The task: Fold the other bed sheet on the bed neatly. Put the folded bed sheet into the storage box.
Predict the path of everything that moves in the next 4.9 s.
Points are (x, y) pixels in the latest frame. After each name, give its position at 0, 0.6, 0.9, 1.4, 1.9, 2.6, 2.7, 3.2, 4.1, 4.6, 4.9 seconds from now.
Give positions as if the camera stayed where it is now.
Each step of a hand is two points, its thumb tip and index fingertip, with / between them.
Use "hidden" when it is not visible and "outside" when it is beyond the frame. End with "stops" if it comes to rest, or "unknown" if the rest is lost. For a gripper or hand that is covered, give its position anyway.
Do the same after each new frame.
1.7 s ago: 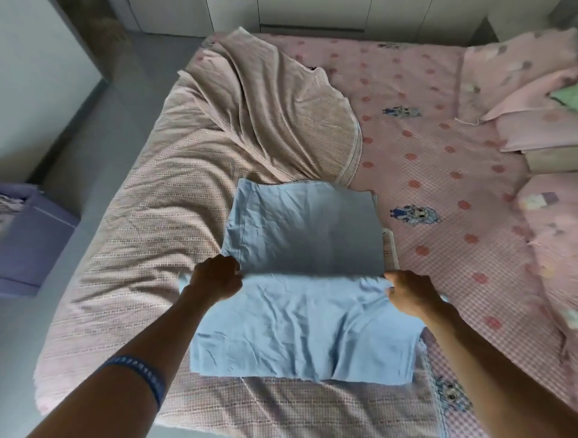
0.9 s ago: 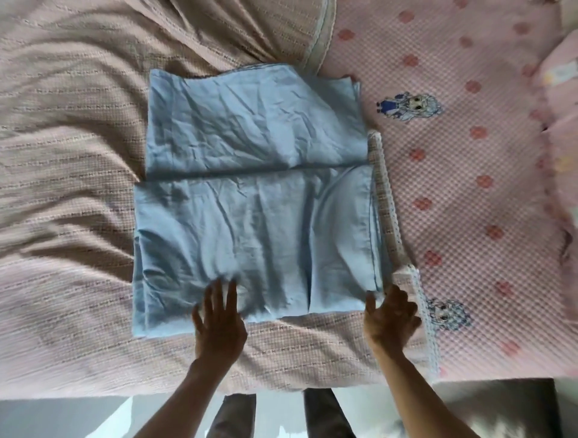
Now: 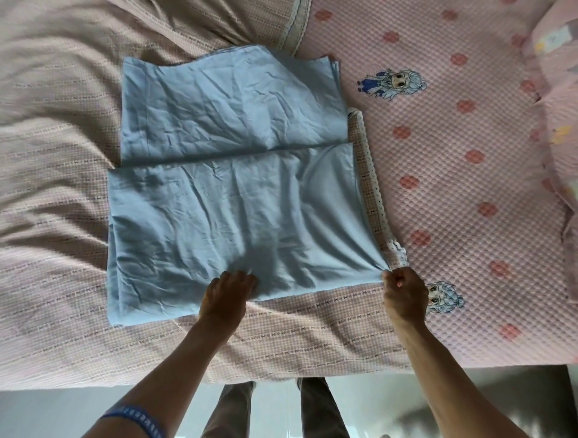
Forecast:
light blue bed sheet: (239, 188) (242, 189) (245, 191) (248, 186) (240, 191) (228, 202) (223, 181) (233, 154) (239, 171) (223, 184) (92, 203)
left hand: (235, 312)/(247, 293) (249, 306)/(253, 279) (261, 297)/(253, 281) (203, 308)/(215, 272) (177, 325)/(188, 306) (107, 174)/(119, 167) (94, 108)/(98, 94) (157, 218)/(130, 200) (138, 192)/(130, 200) (111, 190)/(107, 195) outside
right hand: (389, 271)/(387, 279) (374, 241)/(386, 233) (336, 206)/(346, 189) (315, 283)/(311, 244) (353, 298)/(344, 292) (344, 152)/(349, 153) (335, 90)/(342, 94) (315, 208)/(334, 185) (336, 170)/(348, 178) (312, 148)/(317, 140) (176, 121)/(183, 111)

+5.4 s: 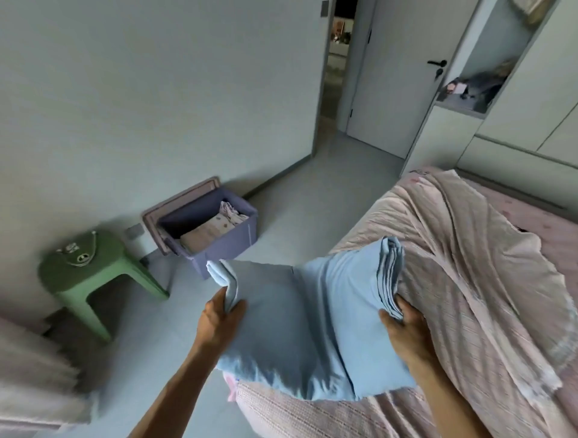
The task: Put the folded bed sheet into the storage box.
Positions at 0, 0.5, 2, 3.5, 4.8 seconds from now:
light blue bed sheet: (312, 325) (199, 249) (204, 226) (210, 235) (187, 168)
left hand: (244, 302)/(243, 298) (146, 232)/(145, 233) (181, 244)/(176, 248) (192, 263)/(187, 250) (191, 179)/(175, 167)
right hand: (380, 311)/(382, 299) (239, 222)/(244, 218) (231, 214)/(236, 216) (234, 229)/(231, 222) (200, 164)/(206, 158)

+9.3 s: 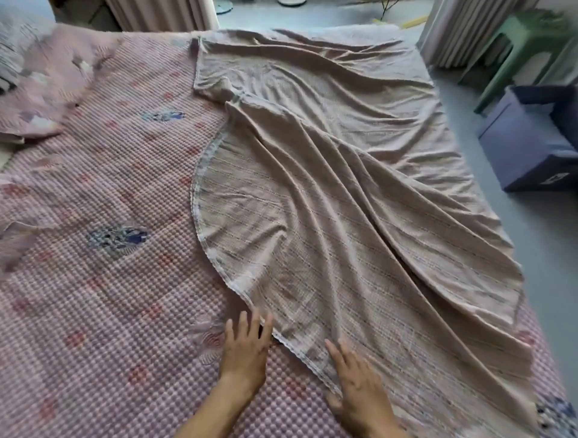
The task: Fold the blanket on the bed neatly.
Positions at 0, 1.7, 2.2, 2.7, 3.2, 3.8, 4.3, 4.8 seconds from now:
beige woven blanket: (361, 190) (356, 313) (293, 316) (241, 349) (270, 328) (368, 329) (428, 317) (285, 175)
left hand: (245, 353)/(270, 308) outside outside outside outside outside outside outside/(541, 408)
right hand: (329, 394)/(330, 338) outside outside outside outside outside outside outside

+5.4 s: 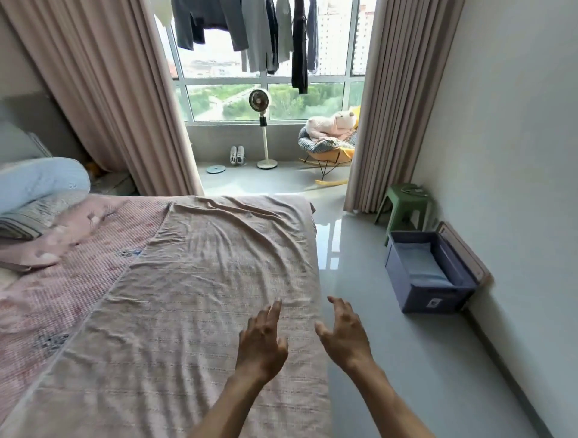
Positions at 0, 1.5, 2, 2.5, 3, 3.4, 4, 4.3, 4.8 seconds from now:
beige woven blanket: (208, 298) (208, 298) (208, 298) (208, 298) (208, 298) (208, 298) (229, 259) (233, 266) (242, 272)
left hand: (287, 327)/(280, 289) (317, 153)/(305, 146) (278, 142)/(265, 141) (264, 146)/(254, 147) (271, 159)/(271, 163) (289, 179)/(295, 185) (300, 188)/(301, 188) (314, 187)/(322, 189) (254, 183)/(254, 187)
right hand: (322, 316)/(333, 290) (333, 146)/(330, 142) (289, 131)/(284, 129) (262, 135)/(256, 135) (263, 153)/(258, 156) (273, 178)/(271, 183) (274, 188)/(273, 190) (275, 186)/(273, 189) (239, 184)/(235, 187)

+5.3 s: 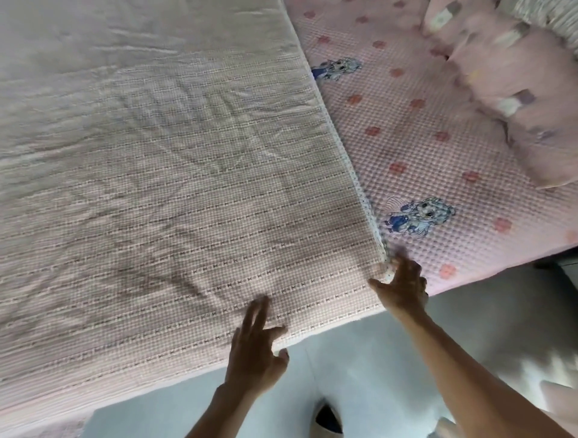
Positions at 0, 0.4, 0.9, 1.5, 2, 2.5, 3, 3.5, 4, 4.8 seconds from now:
beige woven blanket: (172, 172) (152, 179) (13, 194) outside outside (104, 179) (175, 186) (151, 150) outside outside
left hand: (285, 348)/(288, 322) (286, 316)/(285, 307) (56, 324)/(55, 343) outside (34, 377)/(64, 372) (323, 310)/(322, 305) (390, 304)/(376, 284) (107, 311)/(105, 291) outside outside
right hand: (369, 280)/(395, 262) (345, 281)/(347, 267) (39, 422)/(41, 385) outside/(5, 265) (68, 248)/(87, 233) (311, 186)/(319, 183) (372, 223)/(382, 205) (157, 310)/(150, 281) outside outside

